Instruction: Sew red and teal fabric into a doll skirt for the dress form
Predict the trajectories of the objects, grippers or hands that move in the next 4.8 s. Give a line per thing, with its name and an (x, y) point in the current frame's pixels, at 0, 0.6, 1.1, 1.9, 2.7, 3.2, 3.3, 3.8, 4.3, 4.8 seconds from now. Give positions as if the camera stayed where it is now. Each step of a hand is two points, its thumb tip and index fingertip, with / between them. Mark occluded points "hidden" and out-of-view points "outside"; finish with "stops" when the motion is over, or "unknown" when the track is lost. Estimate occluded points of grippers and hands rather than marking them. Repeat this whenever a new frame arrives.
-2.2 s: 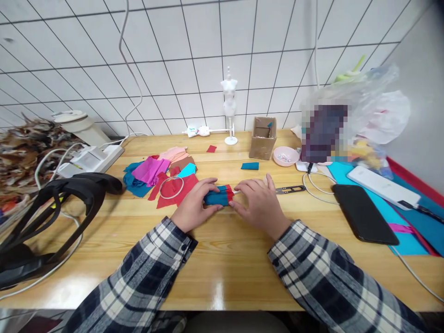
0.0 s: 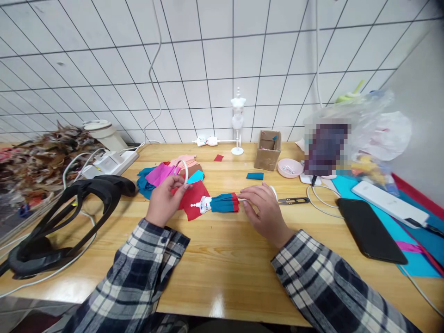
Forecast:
thin white tape roll: (180, 175) (228, 197) (227, 196) (228, 199) (225, 201) (221, 204) (221, 204) (221, 203) (218, 207) (221, 213)
left hand: (187, 184)/(184, 184) (232, 213)/(236, 209) (227, 212)/(236, 209) (232, 217)/(239, 209) (231, 215)/(241, 206) (231, 213)/(233, 207) (229, 211)/(229, 210) (226, 216)/(231, 214) (226, 215)/(230, 212) (222, 219)/(221, 219)
right hand: (245, 201)/(237, 199) (237, 210)/(242, 193) (236, 210)/(237, 203) (236, 214)/(238, 209) (233, 215)/(241, 202) (237, 206)/(242, 191) (237, 207)/(236, 202) (237, 208)/(237, 202) (237, 212)/(234, 212) (236, 225)/(229, 227)

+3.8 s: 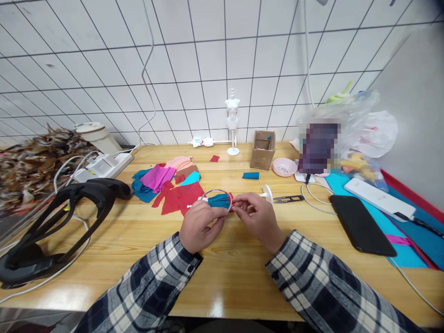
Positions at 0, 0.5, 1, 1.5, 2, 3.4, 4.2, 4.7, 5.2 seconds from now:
thin white tape roll: (216, 203) (214, 207) (216, 213) (217, 214) (169, 188) stops
small strip of white tape: hidden hidden hidden hidden (232, 213) (227, 210) (227, 217) (228, 203) (229, 211)
left hand: (222, 216)/(227, 214) (222, 215)/(226, 211) (218, 219)/(217, 219) (221, 221)/(212, 229) (179, 186)/(178, 180) (225, 209)/(227, 212) (229, 218)/(226, 226) (226, 210)/(234, 208) (229, 214)/(231, 215)
right hand: (233, 207)/(232, 201) (233, 211)/(230, 211) (231, 224)/(225, 227) (233, 222)/(227, 228) (235, 215)/(233, 218) (230, 209)/(233, 211) (229, 211)/(234, 206) (234, 210)/(228, 206) (233, 212)/(232, 214)

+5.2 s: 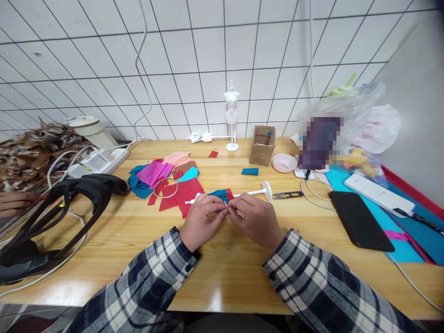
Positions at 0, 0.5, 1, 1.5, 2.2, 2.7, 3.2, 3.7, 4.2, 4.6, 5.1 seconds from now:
right hand: (231, 208)/(230, 210) (231, 208)/(229, 211) (227, 212)/(221, 210) (228, 212)/(224, 209) (229, 211)/(226, 211) (227, 213)/(223, 211) (229, 211)/(226, 210) (237, 189)/(245, 192) (268, 135)/(265, 133) (268, 139)/(266, 138) (228, 210)/(223, 205)

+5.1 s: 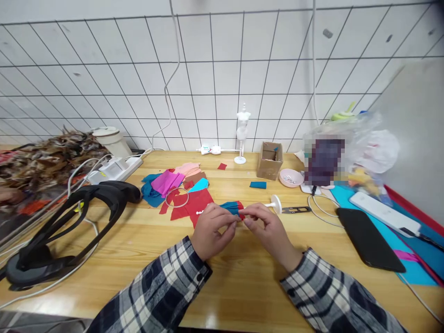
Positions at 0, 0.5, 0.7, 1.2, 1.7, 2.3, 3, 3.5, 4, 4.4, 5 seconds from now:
white mini dress form with teal and red skirt: (233, 208) (233, 208) (233, 208) (233, 208) (235, 208) (234, 214) (234, 219) stops
left hand: (236, 223)/(241, 223) (237, 224)/(242, 225) (238, 225)/(242, 225) (240, 229)/(246, 226) (242, 211)/(239, 207) (241, 220)/(238, 212) (241, 221)/(238, 217) (238, 222)/(236, 221) (240, 220)/(238, 220) stops
right hand: (244, 222)/(239, 217) (242, 221)/(239, 216) (243, 221)/(241, 221) (247, 224)/(241, 224) (268, 201)/(259, 194) (256, 218)/(257, 187) (254, 222)/(248, 216) (250, 225)/(246, 219) (246, 224)/(245, 222) stops

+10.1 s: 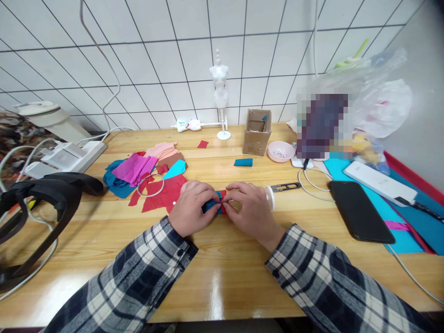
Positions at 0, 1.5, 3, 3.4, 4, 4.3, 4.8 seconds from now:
white mini dress form with teal and red skirt: (216, 203) (238, 169) (227, 178) (222, 158) (209, 149) (184, 187) (175, 209)
large red fabric piece: (164, 194) (204, 165) hidden (152, 172) (170, 171) (183, 163) (183, 163)
left hand: (217, 204)/(217, 201) (198, 197)/(193, 168) unknown
right hand: (226, 203)/(224, 203) (245, 188)/(241, 192) (231, 200)/(223, 200) (219, 173)/(216, 172) (212, 176)/(205, 174) (201, 216)/(192, 219) (198, 237)/(188, 242)

